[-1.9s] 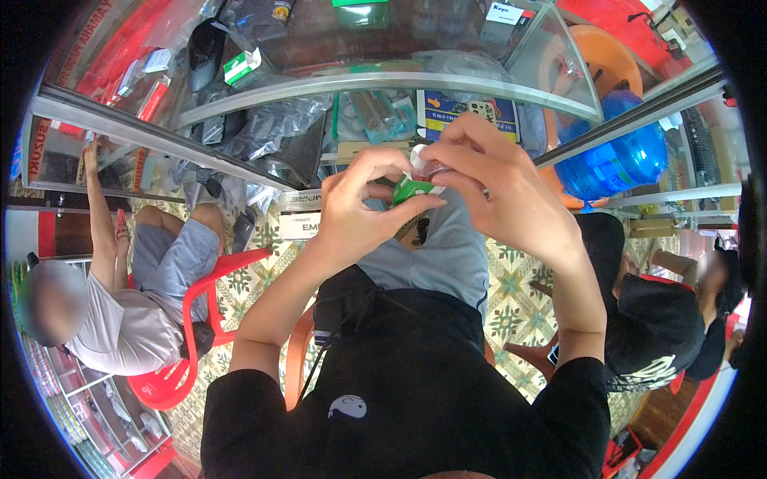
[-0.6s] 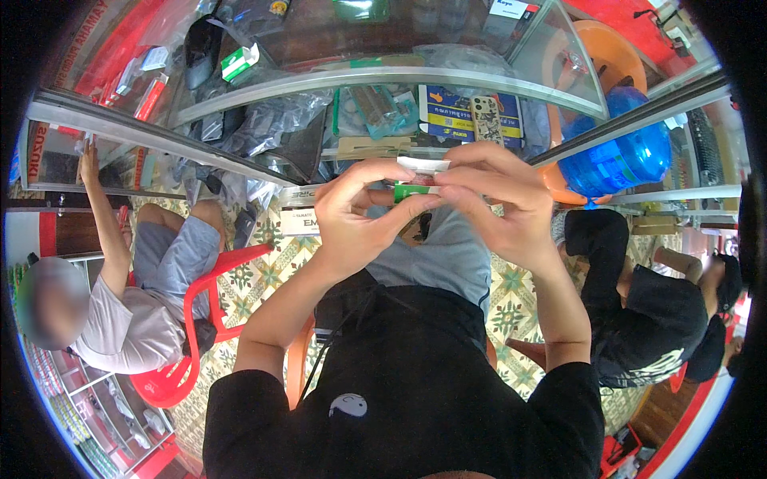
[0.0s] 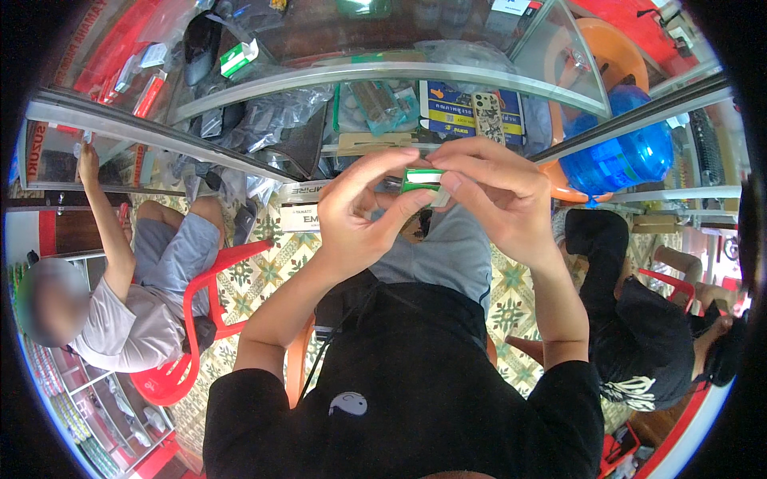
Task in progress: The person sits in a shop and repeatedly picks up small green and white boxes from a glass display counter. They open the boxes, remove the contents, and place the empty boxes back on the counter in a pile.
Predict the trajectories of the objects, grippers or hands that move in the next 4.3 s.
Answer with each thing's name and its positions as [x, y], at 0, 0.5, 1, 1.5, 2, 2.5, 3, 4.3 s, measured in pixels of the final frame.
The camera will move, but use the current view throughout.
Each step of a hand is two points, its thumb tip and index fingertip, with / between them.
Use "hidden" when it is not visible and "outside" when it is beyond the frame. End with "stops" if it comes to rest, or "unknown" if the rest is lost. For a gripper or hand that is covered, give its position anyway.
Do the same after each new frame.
small green and white box: [423, 187] [434, 206] [395, 105] outside hidden hidden hidden hidden
small green and white box: [237, 57] [237, 57] [237, 57] [237, 57] [237, 57] [241, 52] [327, 81] [435, 173]
bearing in red-printed plastic wrap: hidden hidden [581, 61] [581, 61] [581, 61] [581, 61] [579, 62] [462, 153]
left hand: [424, 198]/[412, 156] [439, 235]/[443, 179] [397, 135]/[389, 82] outside outside [250, 62]/[251, 36] [325, 110]/[322, 49] [429, 180]/[428, 154]
right hand: [446, 181]/[433, 164] [450, 198]/[444, 182] [474, 186]/[462, 171] [481, 215]/[473, 207] [508, 216]/[503, 211] [545, 143]/[542, 134] [568, 55]/[579, 61] [462, 161]/[453, 139]

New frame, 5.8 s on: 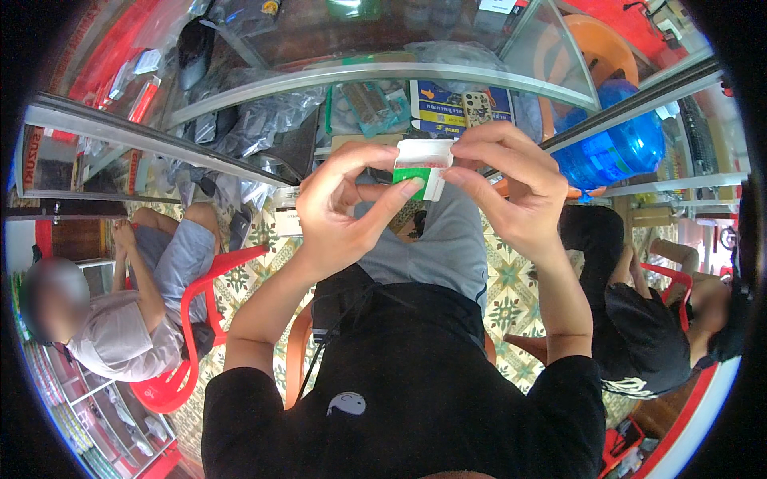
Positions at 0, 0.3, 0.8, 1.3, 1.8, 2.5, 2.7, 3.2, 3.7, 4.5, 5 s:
small green and white box: [421, 175] [425, 177] [424, 175] [424, 179] [427, 179] [426, 203] [415, 203] [405, 188] outside hidden hidden
left hand: [407, 188]/[393, 149] [409, 193]/[400, 154] [411, 191]/[409, 161] [414, 188]/[413, 158] [414, 190]/[408, 163] [419, 212]/[423, 188] [417, 218]/[422, 195] [408, 215]/[410, 156] outside [324, 10]/outside outside
right hand: [450, 175]/[451, 150] [455, 160]/[453, 142] [462, 153]/[460, 134] [447, 183]/[447, 162] [447, 175]/[435, 156] [442, 201]/[439, 183] [438, 213]/[433, 195] [449, 198]/[435, 179] [464, 216]/[453, 213] [469, 222]/[462, 219] [449, 229]/[444, 226]

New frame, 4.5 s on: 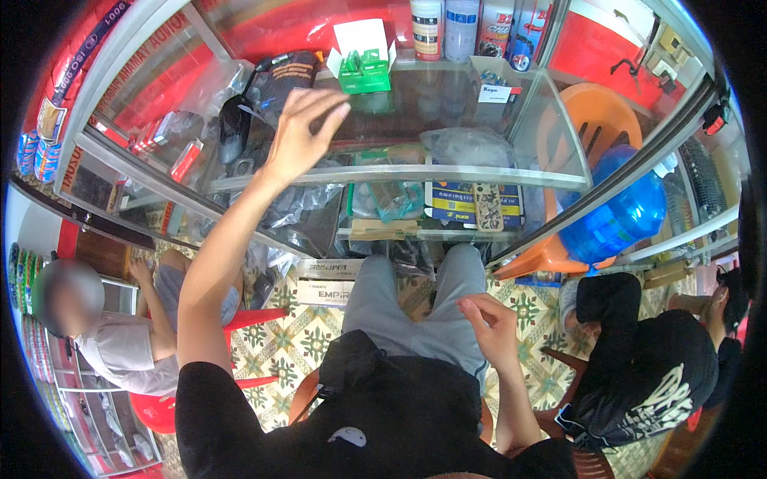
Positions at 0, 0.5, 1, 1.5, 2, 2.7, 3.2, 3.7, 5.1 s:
green and white display carton: [363, 69] [365, 69] [396, 93] [390, 93] [363, 101] [366, 105] [347, 61] [367, 53] [367, 53]
left hand: [340, 111]/[340, 92] [362, 86]/[333, 41] [373, 128]/[352, 76] [391, 111]/[362, 58] [347, 118]/[352, 44] [354, 120]/[336, 62] [330, 77]/[344, 25] [321, 57]/[313, 45] [388, 126]/[395, 109]
right hand: [465, 306]/[459, 302] [446, 311]/[442, 309] [467, 323]/[464, 323] [452, 320]/[450, 318] [461, 315]/[458, 314] [453, 324]/[453, 322] [455, 320]/[453, 317] [462, 319]/[462, 316] [451, 316]/[451, 314]

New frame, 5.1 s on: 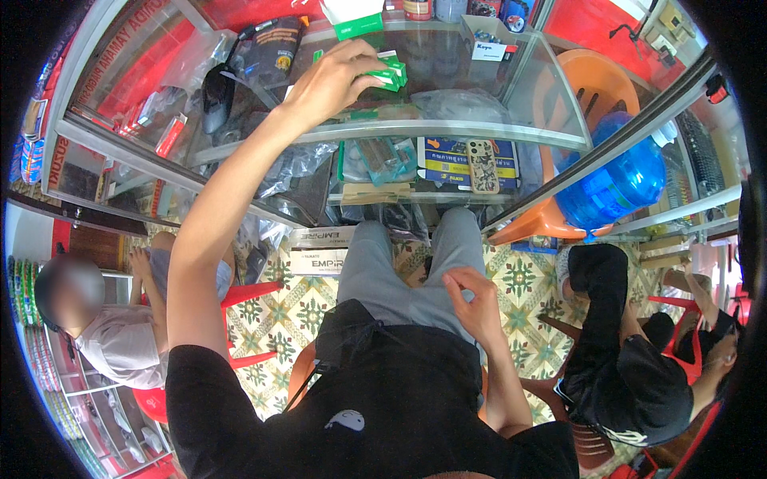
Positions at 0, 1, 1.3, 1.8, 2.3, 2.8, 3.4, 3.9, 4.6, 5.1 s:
small green and white box: [386, 75] [410, 284] [403, 281] [391, 298] [395, 284] [391, 281] [391, 285] [392, 286] [390, 274] [383, 277]
left hand: [379, 84]/[386, 66] [416, 302]/[417, 258] [402, 301]/[402, 264] [374, 301]/[385, 274] [378, 276]/[386, 268] [390, 293]/[387, 255] [390, 294]/[392, 261] [389, 296]/[391, 262] [382, 280]/[378, 248] [388, 287]/[381, 250]
right hand: [449, 279]/[449, 278] [412, 290]/[415, 271] [406, 286]/[413, 268] [408, 315]/[401, 297] [407, 297]/[407, 277] [413, 284]/[407, 272] [410, 291]/[404, 280] [412, 293]/[404, 281] [408, 285]/[406, 268] [403, 290]/[400, 277]

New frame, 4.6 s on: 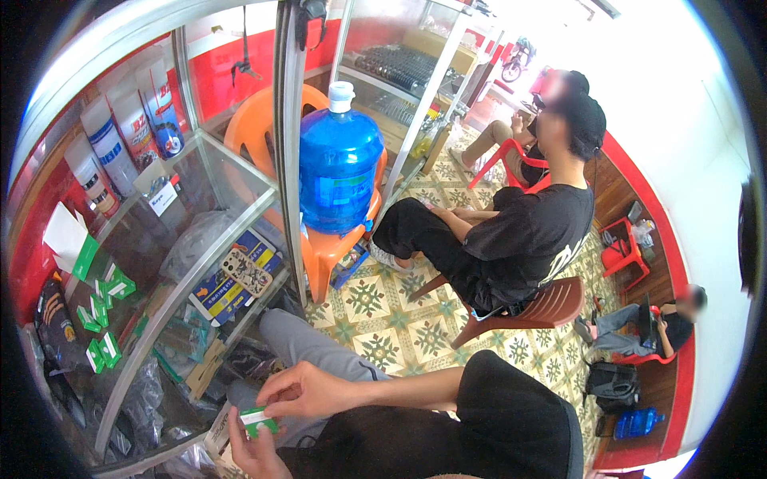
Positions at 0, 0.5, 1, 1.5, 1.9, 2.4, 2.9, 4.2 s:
small green and white box: [258, 420] [255, 427] [260, 432] [264, 433] [259, 433] [267, 422] [263, 405] [232, 418]
left hand: [261, 427]/[238, 409] [269, 427]/[238, 411] [281, 435]/[245, 417] [283, 435]/[248, 419] [279, 438]/[241, 421] [237, 428]/[259, 411] [250, 415]/[263, 399] [205, 424]/[229, 405]
right hand: [271, 416]/[259, 407] [272, 422]/[263, 417] [272, 424]/[261, 418] [279, 423]/[267, 417] [270, 426]/[262, 418] [268, 408]/[258, 403] [275, 397]/[262, 393] [248, 293]/[244, 287]

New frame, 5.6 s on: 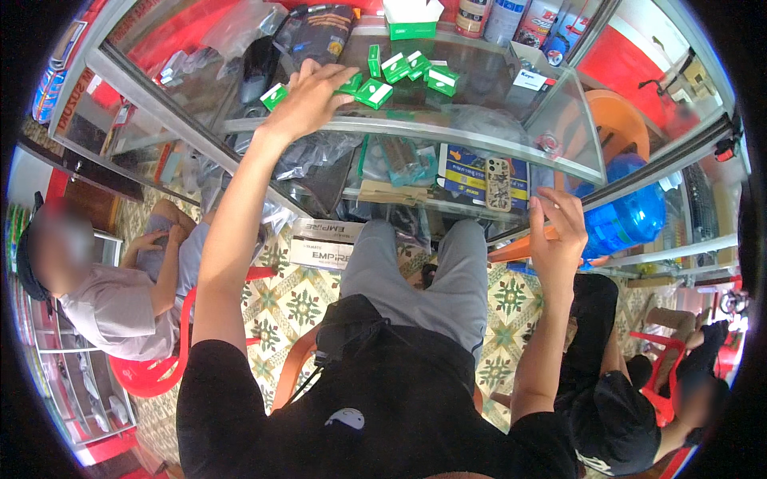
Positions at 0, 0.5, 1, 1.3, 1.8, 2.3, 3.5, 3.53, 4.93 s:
small green and white box: [349, 83] [396, 155] [436, 224] [436, 230] [434, 245] [431, 256] [431, 269] [432, 270] [395, 238]
left hand: [346, 100]/[351, 67] [399, 177]/[398, 130] [439, 259]/[440, 194] [434, 255]/[433, 197] [436, 265]/[438, 224] [427, 276]/[425, 230] [427, 276]/[434, 246] [428, 276]/[435, 246] [386, 240]/[380, 213]
right hand: [538, 203]/[539, 201] [490, 216]/[491, 202] [467, 227]/[455, 215] [462, 233]/[454, 217] [452, 249]/[447, 233] [448, 259]/[445, 234] [439, 283]/[434, 269] [439, 284]/[435, 271] [489, 246]/[481, 237]

